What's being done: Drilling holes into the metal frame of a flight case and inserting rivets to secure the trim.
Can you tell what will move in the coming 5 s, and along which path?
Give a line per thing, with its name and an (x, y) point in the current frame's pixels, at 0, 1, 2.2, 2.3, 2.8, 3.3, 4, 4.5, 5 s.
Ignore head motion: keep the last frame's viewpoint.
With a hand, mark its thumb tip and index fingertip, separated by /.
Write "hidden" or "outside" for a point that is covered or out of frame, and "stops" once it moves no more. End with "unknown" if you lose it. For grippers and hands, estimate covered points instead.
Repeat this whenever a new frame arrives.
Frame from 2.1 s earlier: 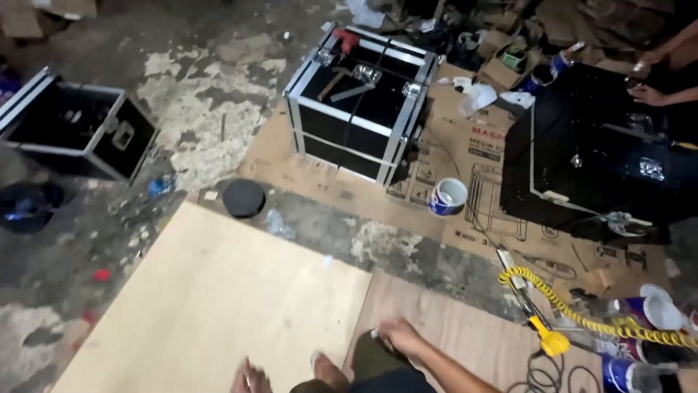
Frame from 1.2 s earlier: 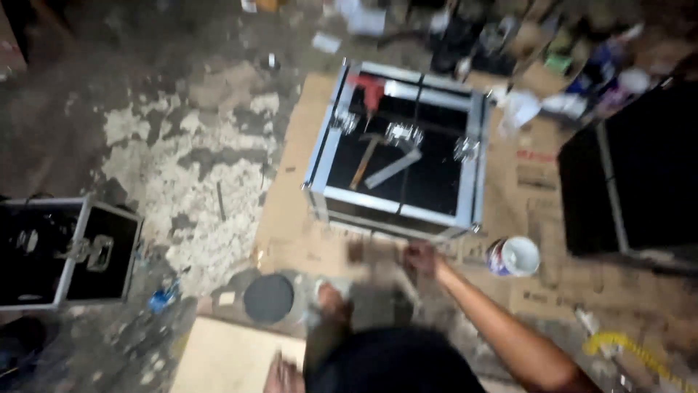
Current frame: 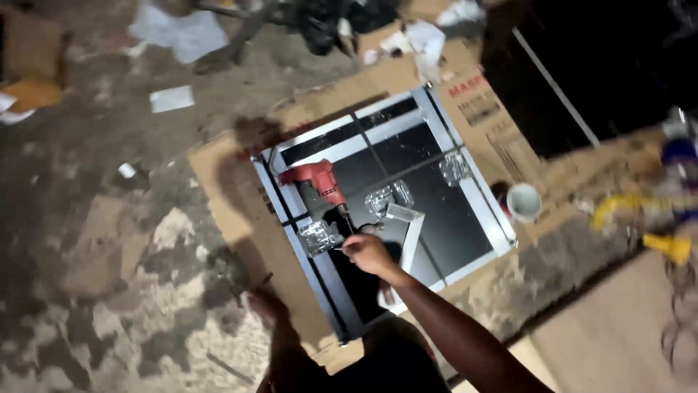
handful of silver rivets: hidden hidden outside outside outside outside (427, 22) (429, 54) (413, 61)
silver blind rivet: (338, 249) hidden hidden hidden hidden hidden (375, 130) stops
left hand: (278, 322)/(246, 296) (149, 189)/(145, 206) outside outside outside outside (432, 38)/(428, 29) (431, 70)/(424, 61) (417, 77)/(410, 71)
right hand: (347, 249)/(343, 250) (299, 190)/(300, 188) (350, 98)/(345, 99) (352, 97)/(347, 100) (336, 72)/(334, 67) (333, 57)/(330, 54) (374, 129)/(369, 125) (373, 124)/(370, 123) (378, 123)/(372, 120)

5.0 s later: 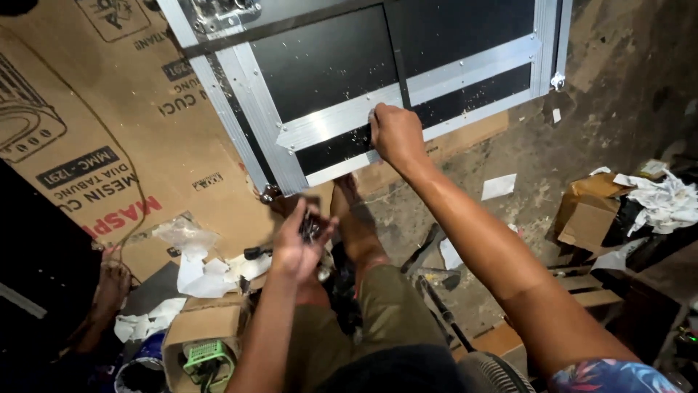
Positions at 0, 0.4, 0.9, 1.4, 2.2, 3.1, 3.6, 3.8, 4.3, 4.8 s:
handful of silver rivets: (311, 228) (345, 176) (353, 183) (326, 194) (386, 171) (385, 180) (403, 165) (406, 162) (398, 180) (396, 186)
silver blind rivet: hidden hidden hidden hidden hidden hidden hidden (429, 161) (470, 116) (456, 118)
left hand: (300, 200)/(314, 210) (333, 148)/(350, 162) (340, 157)/(352, 170) (314, 171)/(326, 182) (375, 145)/(391, 161) (374, 160)/(386, 169) (390, 138)/(408, 155) (396, 135)/(412, 153) (390, 155)/(404, 169) (389, 163)/(403, 176)
right hand: (372, 121)/(380, 127) (379, 182)/(376, 163) (384, 203)/(378, 195) (379, 155)/(378, 151) (393, 177)/(394, 171) (456, 83)/(461, 88) (453, 119)/(458, 112) (423, 170)/(423, 169) (470, 119)/(475, 117) (458, 119)/(455, 115)

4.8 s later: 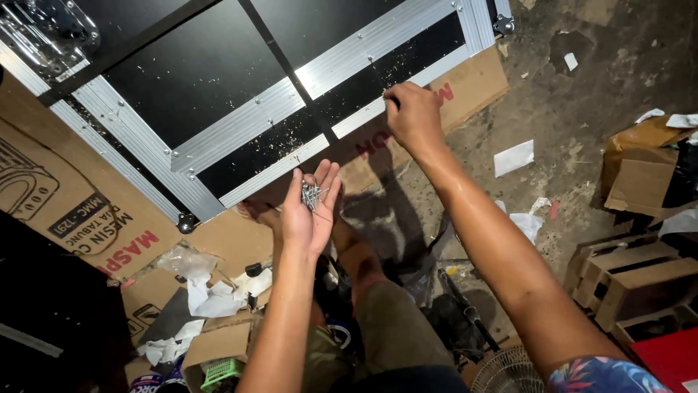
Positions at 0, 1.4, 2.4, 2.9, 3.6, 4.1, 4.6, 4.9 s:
handful of silver rivets: (310, 194) (341, 158) (309, 199) (281, 215) (245, 212) (232, 222) (225, 226) (211, 229)
silver blind rivet: (385, 99) (391, 114) (391, 106) (391, 106) (391, 106) (391, 106) hidden hidden
left hand: (297, 170)/(315, 182) (332, 133)/(341, 146) (303, 173)/(314, 187) (276, 197)/(289, 212) (234, 191)/(245, 202) (221, 201)/(233, 213) (213, 204)/(227, 214) (199, 207)/(212, 218)
right hand: (389, 101)/(383, 97) (397, 121)/(394, 119) (317, 209)/(324, 199) (284, 223)/(288, 219) (304, 176)/(310, 174) (306, 165)/(308, 165) stops

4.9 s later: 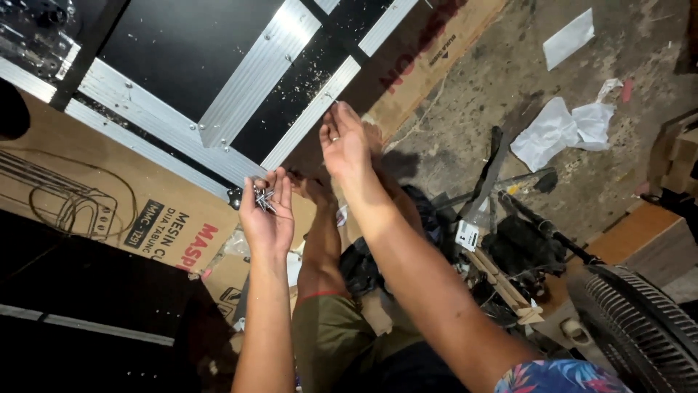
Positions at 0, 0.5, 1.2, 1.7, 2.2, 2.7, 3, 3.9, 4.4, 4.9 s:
handful of silver rivets: (264, 199) (270, 201) (203, 242) (127, 232) (91, 199) outside (9, 202) hidden hidden (96, 181)
silver blind rivet: hidden hidden (216, 213) (118, 100) (111, 104) (101, 99) stops
left hand: (246, 179)/(262, 188) (251, 181)/(267, 187) (180, 231)/(195, 233) (104, 222)/(120, 225) (74, 186)/(80, 189) outside outside/(5, 192) (60, 183)/(78, 183) (79, 175)/(105, 175) (84, 162)/(113, 165)
right hand: (341, 104)/(341, 102) (343, 133)/(353, 124) (228, 215)/(222, 207) (124, 104)/(117, 100) (118, 103)/(111, 103) (16, 214)/outside (11, 205)/(4, 202) (124, 120)/(119, 119) (32, 204)/(7, 189) (110, 150)/(108, 147)

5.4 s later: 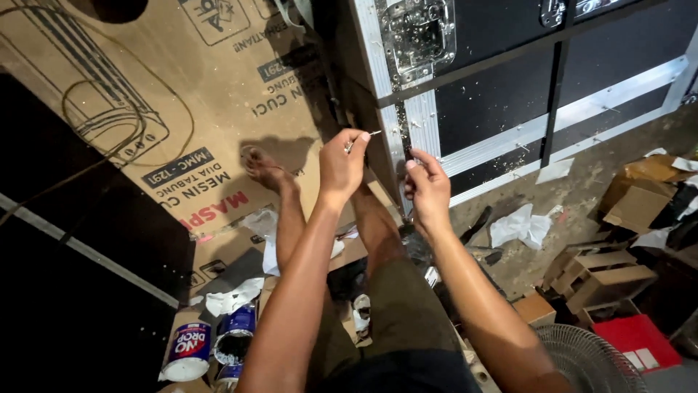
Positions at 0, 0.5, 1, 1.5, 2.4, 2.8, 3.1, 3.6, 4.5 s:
handful of silver rivets: (349, 145) (353, 144) (357, 142) (362, 141) (360, 141) (365, 142) (365, 135) (351, 110) (347, 107)
silver blind rivet: (373, 133) (372, 135) (373, 149) (415, 84) hidden hidden hidden hidden hidden
left hand: (366, 135)/(368, 136) (354, 132)/(364, 137) (363, 131)/(383, 132) (349, 114)/(376, 130) (345, 109)/(377, 113) (352, 116)/(385, 122) (348, 109)/(384, 112) (322, 88)/(352, 90) (328, 85)/(365, 79)
right hand: (411, 164)/(412, 153) (388, 165)/(392, 150) (370, 159)/(366, 152) (415, 84)/(417, 83) (394, 111)/(403, 102) (367, 155)/(365, 146) (378, 143)/(370, 129) (409, 23)/(406, 17) (353, 113)/(357, 110)

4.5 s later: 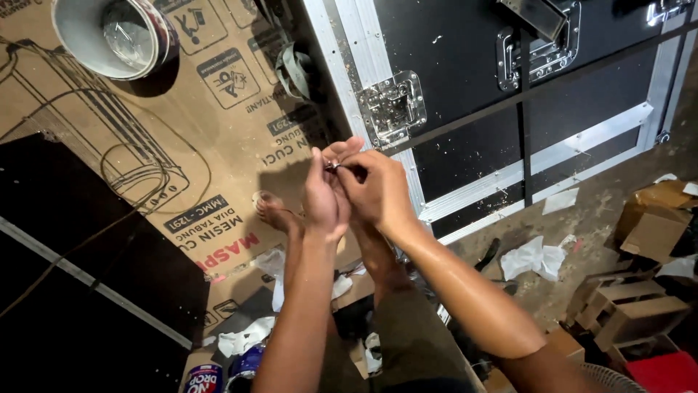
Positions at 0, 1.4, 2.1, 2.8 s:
left hand: (313, 150)/(345, 142) (306, 159)/(333, 148) (321, 150)/(345, 133) (352, 107)/(332, 99)
right hand: (335, 171)/(339, 168) (375, 155)/(378, 140) (373, 133)/(376, 128) (364, 126)/(360, 120)

